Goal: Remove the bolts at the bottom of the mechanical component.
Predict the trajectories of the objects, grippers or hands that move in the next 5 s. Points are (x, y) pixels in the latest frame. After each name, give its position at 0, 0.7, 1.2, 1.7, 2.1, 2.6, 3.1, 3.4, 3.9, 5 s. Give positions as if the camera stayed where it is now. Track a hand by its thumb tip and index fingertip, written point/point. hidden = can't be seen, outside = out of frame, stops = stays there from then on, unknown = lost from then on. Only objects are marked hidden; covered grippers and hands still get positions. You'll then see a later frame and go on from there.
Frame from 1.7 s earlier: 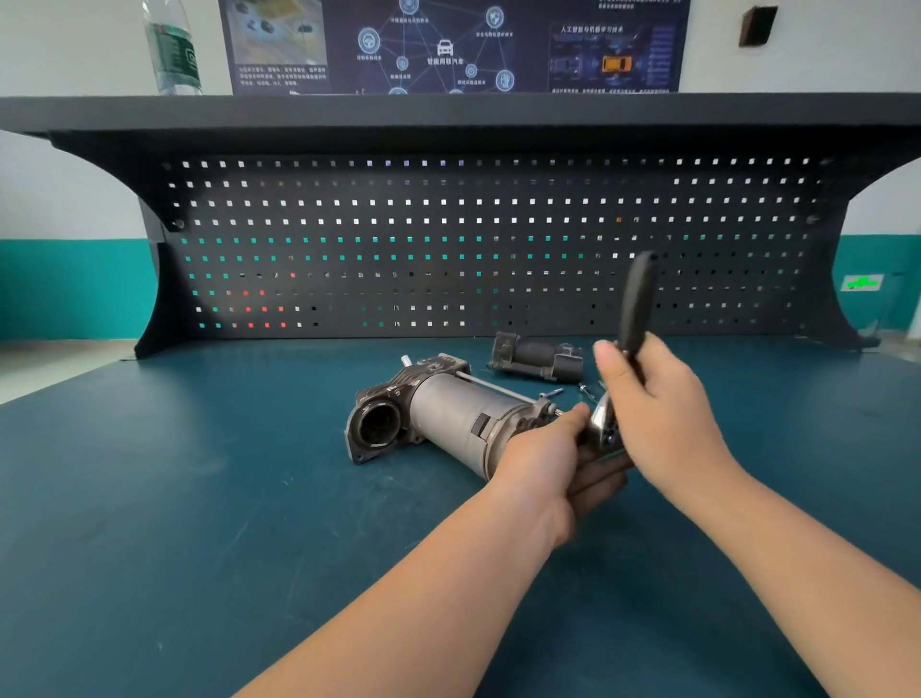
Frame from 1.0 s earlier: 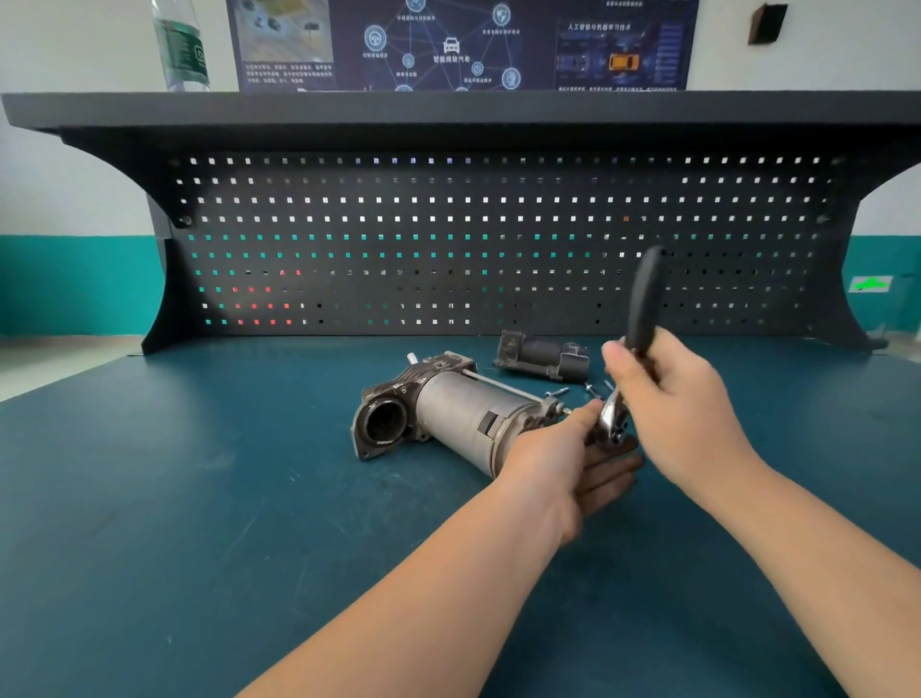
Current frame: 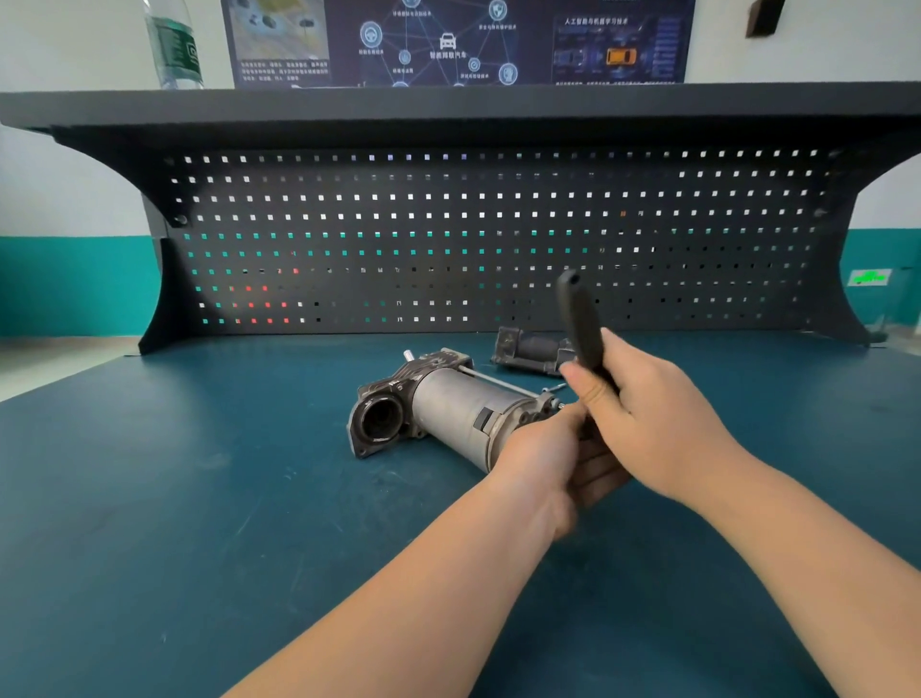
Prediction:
ratchet wrench with black handle: (591, 357) (607, 350) (645, 403) (636, 344) (647, 388) (629, 344) (635, 341) (629, 343) (641, 345) (630, 341)
right hand: (568, 361)/(579, 383) (577, 351)/(587, 375) (629, 381)/(631, 409) (609, 334)/(613, 367) (634, 362)/(632, 396) (602, 336)/(607, 370) (605, 334)/(608, 362) (600, 333)/(602, 365) (613, 330)/(613, 362) (603, 335)/(600, 362)

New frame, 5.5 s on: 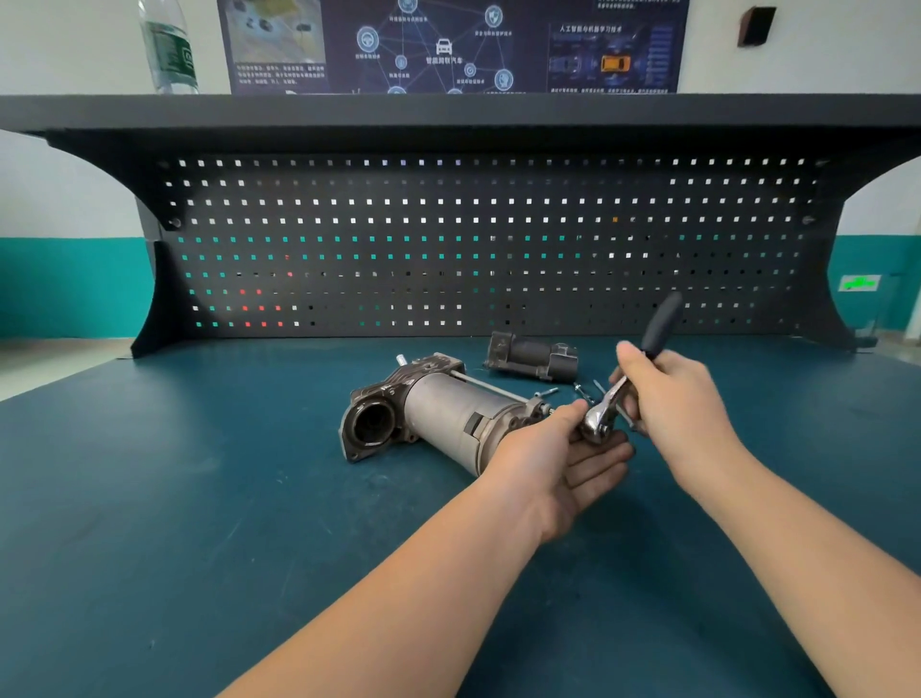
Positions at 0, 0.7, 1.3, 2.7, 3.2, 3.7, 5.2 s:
ratchet wrench with black handle: (638, 367) (633, 402) (638, 358) (609, 349) (633, 353) (630, 408) (641, 384)
right hand: (619, 343)/(612, 382) (618, 377)/(617, 409) (618, 342)/(608, 376) (581, 344)/(581, 372) (610, 336)/(604, 372) (615, 386)/(615, 418) (626, 364)/(613, 396)

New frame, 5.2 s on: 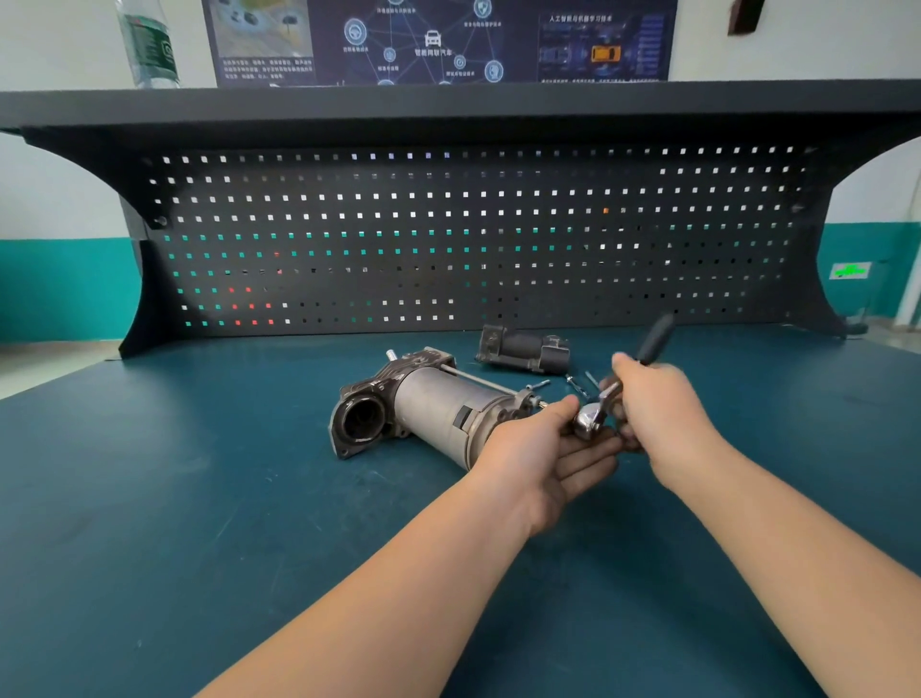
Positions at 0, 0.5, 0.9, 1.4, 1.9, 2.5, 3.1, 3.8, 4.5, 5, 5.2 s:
ratchet wrench with black handle: (629, 374) (582, 349) (621, 395) (613, 342) (614, 340) (624, 380) (623, 397) (620, 400) (627, 360) (599, 339) (629, 356)
right hand: (614, 355)/(601, 387) (555, 355)/(563, 378) (604, 379)/(602, 406) (585, 335)/(584, 366) (584, 331)/(583, 359) (607, 362)/(603, 392) (607, 377)/(606, 400) (606, 378)/(602, 402) (608, 350)/(595, 376) (570, 343)/(573, 367) (609, 346)/(598, 376)

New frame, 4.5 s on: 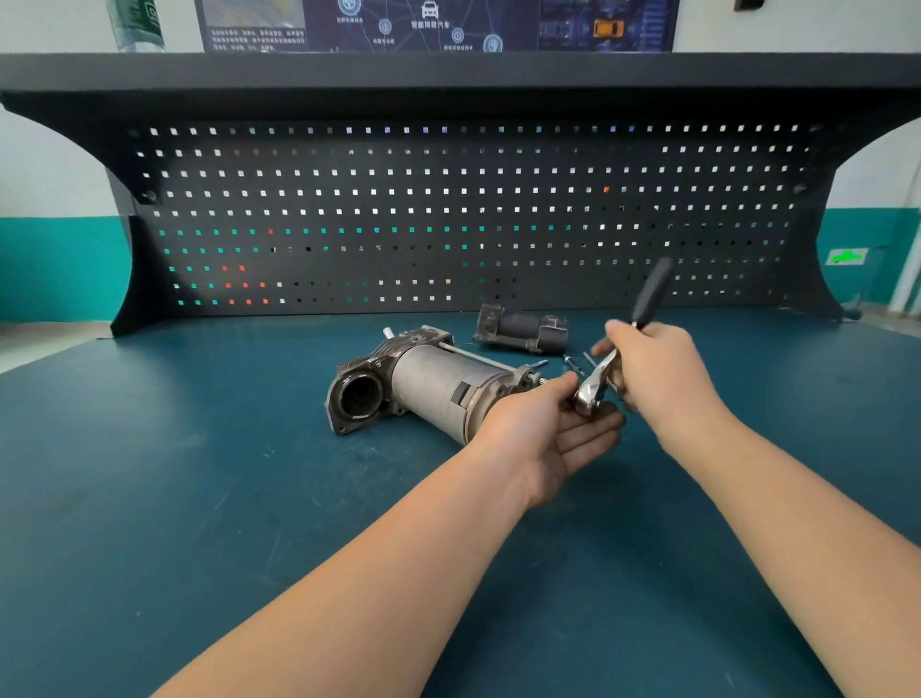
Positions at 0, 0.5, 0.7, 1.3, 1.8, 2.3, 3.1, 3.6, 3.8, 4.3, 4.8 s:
ratchet wrench with black handle: (627, 335) (601, 312) (629, 332) (605, 312) (610, 309) (621, 373) (621, 370) (610, 311) (621, 370) (583, 319) (626, 325)
right hand: (608, 326)/(595, 351) (571, 317)/(573, 341) (609, 322)/(598, 352) (579, 303)/(583, 342) (582, 304)/(587, 337) (606, 353)/(610, 382) (604, 355)/(604, 384) (581, 306)/(583, 341) (610, 349)/(609, 385) (550, 325)/(555, 350) (604, 315)/(598, 344)

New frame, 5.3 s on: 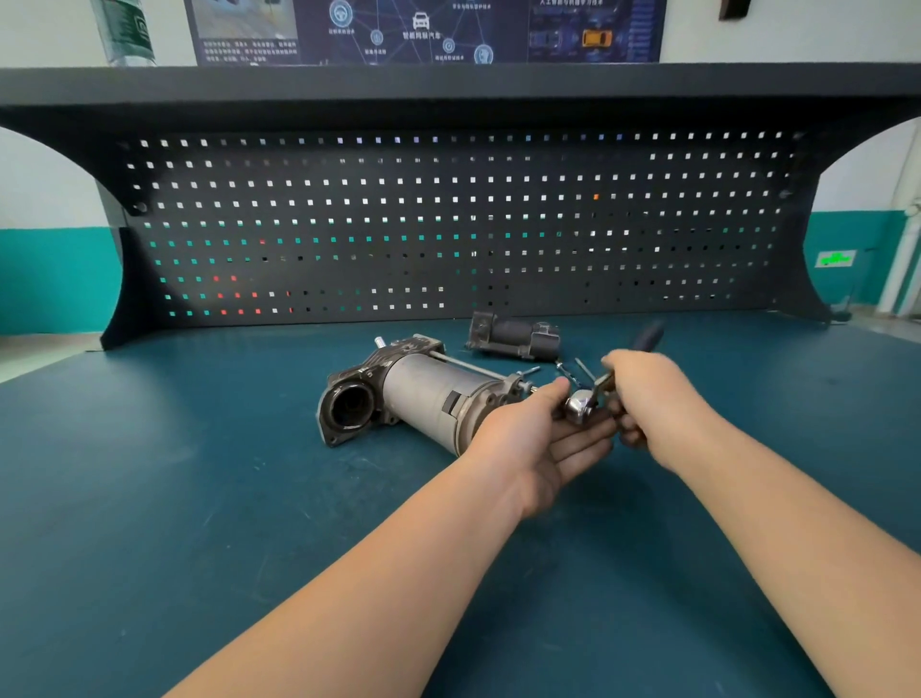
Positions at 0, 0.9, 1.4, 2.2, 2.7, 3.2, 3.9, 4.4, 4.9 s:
ratchet wrench with black handle: (616, 373) (611, 382) (616, 329) (615, 375) (591, 326) (619, 336) (619, 341) (613, 381) (570, 331)
right hand: (603, 363)/(603, 386) (594, 365)/(593, 386) (591, 325)/(585, 353) (601, 360)/(608, 383) (560, 329)/(566, 351) (599, 326)/(591, 353) (599, 331)/(588, 355) (599, 369)/(597, 388) (541, 335)/(550, 355)

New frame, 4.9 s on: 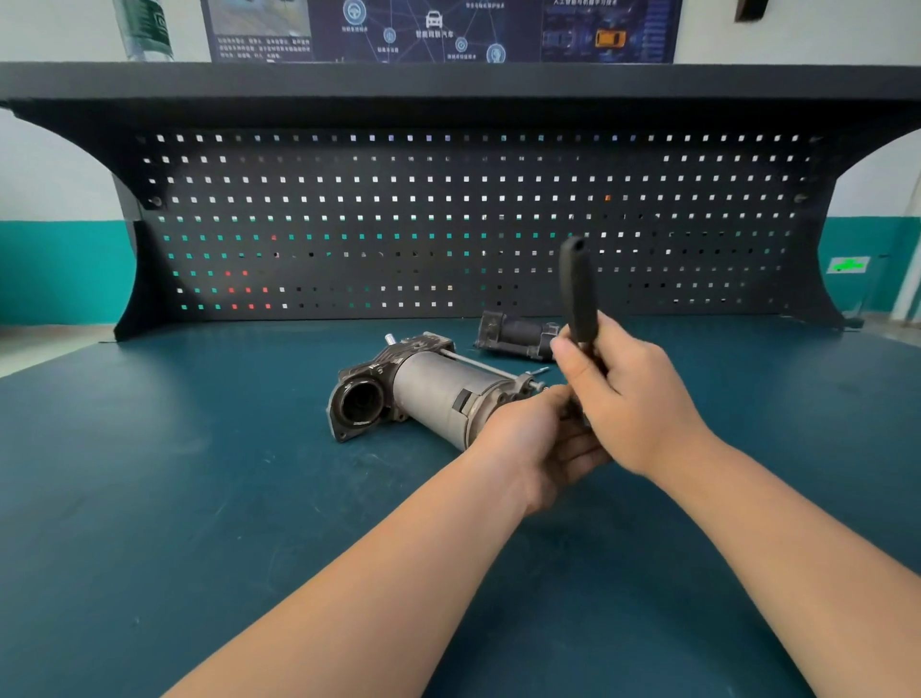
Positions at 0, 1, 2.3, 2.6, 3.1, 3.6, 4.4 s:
ratchet wrench with black handle: (584, 331) (626, 380) (620, 323) (621, 393) (624, 327) (597, 327) (590, 334)
right hand: (554, 335)/(564, 355) (611, 366)/(615, 389) (592, 325)/(590, 346) (604, 375)/(603, 389) (596, 323)/(591, 347) (569, 331)/(573, 350) (561, 343)/(566, 362)

